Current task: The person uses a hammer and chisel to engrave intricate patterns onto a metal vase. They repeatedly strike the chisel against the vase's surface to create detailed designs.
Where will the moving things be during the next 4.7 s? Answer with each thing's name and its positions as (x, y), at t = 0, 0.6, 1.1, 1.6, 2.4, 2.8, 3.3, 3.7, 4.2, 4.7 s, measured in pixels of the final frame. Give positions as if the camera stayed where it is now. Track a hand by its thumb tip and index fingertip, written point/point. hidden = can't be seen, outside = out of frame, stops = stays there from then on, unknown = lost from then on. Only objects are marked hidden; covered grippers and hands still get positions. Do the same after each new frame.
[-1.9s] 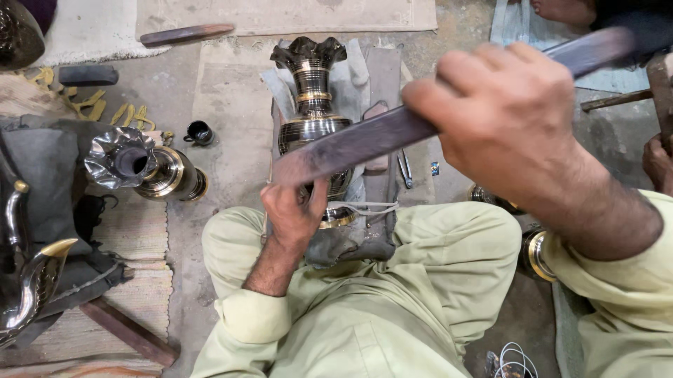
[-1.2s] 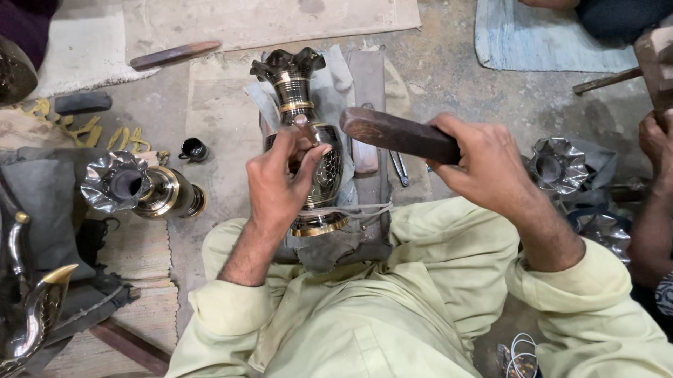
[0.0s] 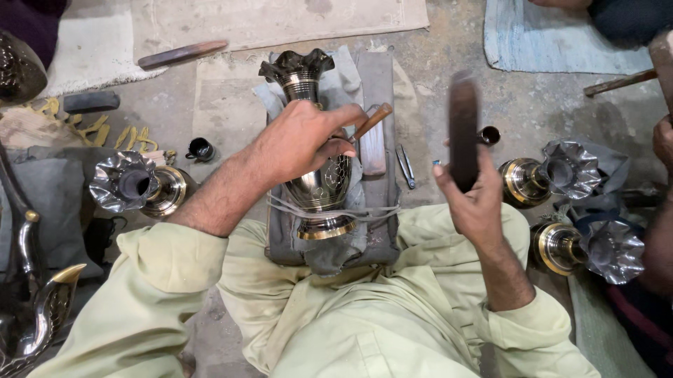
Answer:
dark wooden mallet stick: (464, 155) (464, 170) (448, 180) (464, 147) (445, 79) (438, 83) (460, 108) (460, 97) (429, 58) (421, 75)
small wooden-handled chisel: (363, 129) (377, 147) (374, 142) (362, 133) (327, 128) (299, 138) (343, 123) (343, 117) (312, 126) (295, 154)
left hand: (357, 152)/(361, 120) (358, 165)/(371, 142) (357, 160)/(371, 136) (348, 155)/(356, 124) (330, 144)/(318, 125) (318, 149)/(296, 145) (342, 149)/(335, 121) (339, 142)/(332, 119) (325, 143)/(306, 132) (316, 154)/(298, 149)
right hand: (438, 168)/(451, 147) (442, 182)/(457, 162) (440, 199)/(452, 178) (450, 158)/(467, 138) (444, 90)/(427, 62) (425, 89)/(403, 66) (436, 118)/(459, 102) (463, 113)/(459, 88) (434, 77)/(425, 43) (394, 80)/(372, 65)

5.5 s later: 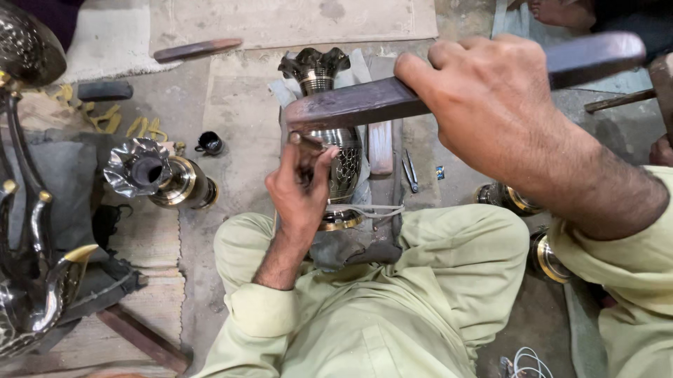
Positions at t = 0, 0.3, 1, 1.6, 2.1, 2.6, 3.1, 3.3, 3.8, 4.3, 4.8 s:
dark wooden mallet stick: (463, 84) (456, 133) (470, 116) (445, 68) (400, 89) (388, 109) (445, 114) (450, 159) (429, 248) (430, 230) (475, 158)
small wooden-handled chisel: (310, 145) (333, 115) (360, 131) (314, 143) (310, 160) (292, 165) (274, 170) (257, 169) (266, 172) (353, 141) (379, 152)
left hand: (328, 153)/(312, 148) (340, 143)/(332, 117) (356, 153)/(352, 127) (330, 154)/(313, 147) (326, 159)/(309, 161) (326, 171)/(306, 166) (303, 167)/(282, 155) (281, 174)/(264, 159) (285, 192)/(272, 162) (348, 171)/(352, 140) (366, 172)/(369, 150)
right hand: (448, 96)/(423, 75) (445, 158)/(450, 132) (468, 131)/(471, 103) (429, 84)/(415, 61) (376, 90)/(349, 72) (400, 106)/(369, 74) (430, 126)/(413, 105) (428, 179)/(440, 161) (413, 243)/(411, 241) (418, 231)/(411, 218) (478, 174)/(482, 145)

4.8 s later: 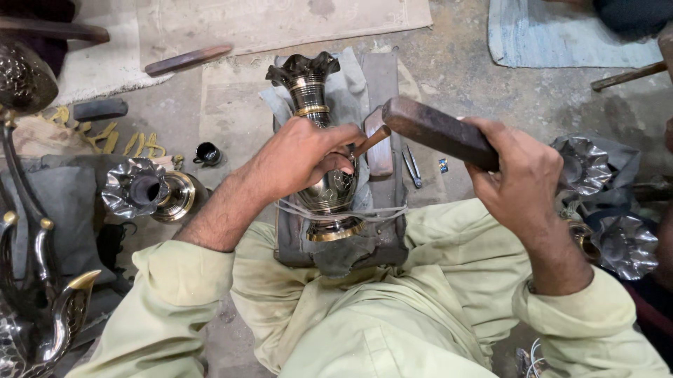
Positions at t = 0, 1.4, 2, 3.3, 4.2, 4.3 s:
dark wooden mallet stick: (468, 143) (453, 135) (478, 162) (458, 127) (471, 102) (468, 113)
small wooden-handled chisel: (366, 145) (354, 139) (376, 156) (351, 143) (311, 145) (289, 142)
left hand: (354, 167)/(355, 143) (351, 164)/(348, 137) (357, 169)/(375, 148) (343, 165)/(340, 141) (323, 160)/(309, 156) (314, 150)/(297, 149)
right hand: (472, 159)/(473, 129) (444, 156)/(449, 127) (468, 175)/(479, 154) (476, 146)/(472, 117) (447, 105)/(429, 80) (458, 127)/(433, 100)

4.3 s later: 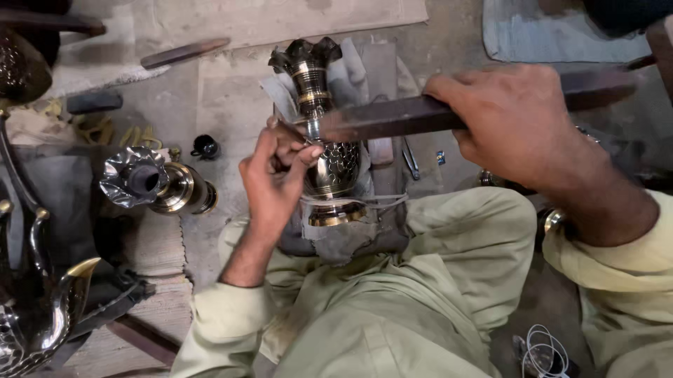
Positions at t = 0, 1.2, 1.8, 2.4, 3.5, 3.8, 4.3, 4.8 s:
dark wooden mallet stick: (473, 107) (495, 155) (462, 183) (482, 119) (468, 180) (499, 194) (435, 202) (475, 131)
small wooden-handled chisel: (293, 133) (374, 152) (374, 157) (348, 149) (378, 165) (379, 177) (348, 154) (350, 154)
left hand: (318, 142)/(301, 141) (349, 165)/(375, 142) (351, 166)/(373, 148) (340, 167)/(341, 141) (359, 174)/(377, 159) (346, 171)/(385, 164) (338, 173)/(349, 140) (338, 171)/(342, 152)
right hand: (462, 121)/(439, 93) (471, 166)/(491, 152) (467, 200)/(466, 176) (467, 134)/(485, 110) (462, 188)/(471, 170) (461, 191)/(481, 182) (419, 217)/(429, 205) (471, 140)/(464, 110)

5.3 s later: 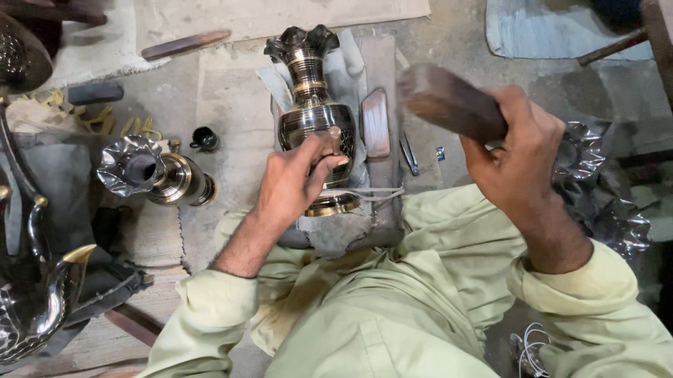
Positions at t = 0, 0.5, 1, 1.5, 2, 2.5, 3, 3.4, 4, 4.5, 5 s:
dark wooden mallet stick: (478, 116) (477, 148) (491, 181) (428, 192) (471, 135) (448, 130) (485, 115) (471, 125) (492, 156) (464, 184) (466, 207)
small wooden-handled chisel: (334, 143) (371, 145) (376, 165) (317, 137) (340, 157) (335, 155) (330, 152) (352, 144) (375, 152) (385, 163) (385, 176)
left hand: (335, 159)/(334, 135) (335, 161)/(369, 137) (353, 169)/(379, 155) (331, 158)/(318, 135) (323, 169)/(338, 147) (331, 168)/(322, 155) (336, 160)/(327, 144) (328, 164)/(347, 141) (338, 164)/(371, 142) (364, 167)/(385, 154) (365, 185)/(389, 170)
right hand: (462, 123)/(479, 101) (478, 160)/(480, 131) (456, 183)/(474, 166) (410, 210)/(415, 194) (464, 135)/(457, 109) (457, 132)/(439, 115) (456, 117)/(461, 92) (468, 135)/(459, 105) (465, 167)/(480, 146) (446, 192)/(461, 178) (435, 213)/(449, 203)

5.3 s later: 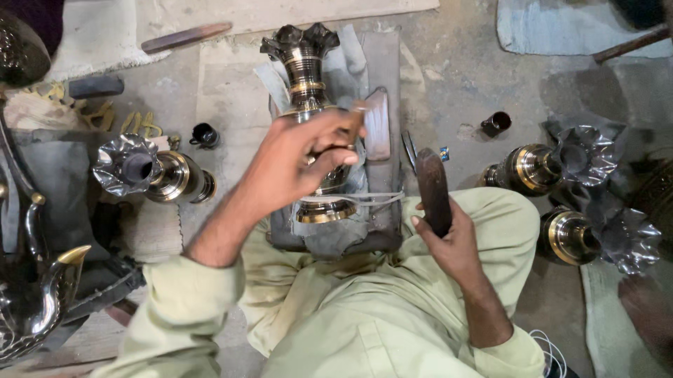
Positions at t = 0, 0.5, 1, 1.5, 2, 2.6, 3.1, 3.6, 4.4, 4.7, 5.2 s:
dark wooden mallet stick: (435, 205) (357, 223) (379, 216) (430, 179) (377, 77) (301, 73) (322, 88) (425, 61) (482, 126) (473, 142) (437, 116)
small wooden-handled chisel: (354, 128) (281, 174) (273, 167) (287, 157) (284, 164) (280, 166) (287, 180) (309, 171) (347, 155) (357, 161) (291, 160)
left hand: (345, 159)/(349, 134) (305, 178)/(288, 168) (288, 173)/(280, 158) (307, 166)/(292, 158) (300, 162)/(285, 167) (298, 165)/(281, 166) (300, 164)/(286, 161) (311, 164)/(307, 151) (331, 166)/(340, 150) (334, 167)/(354, 150) (309, 161)/(294, 154)
right hand: (410, 220)/(419, 205) (362, 227)/(359, 208) (363, 230)/(372, 214) (415, 199)/(410, 177) (352, 93)/(313, 85) (296, 93)/(259, 72) (320, 101)/(278, 91) (416, 72)/(375, 54) (476, 136)/(475, 106) (476, 154)/(469, 125) (440, 126)/(423, 99)

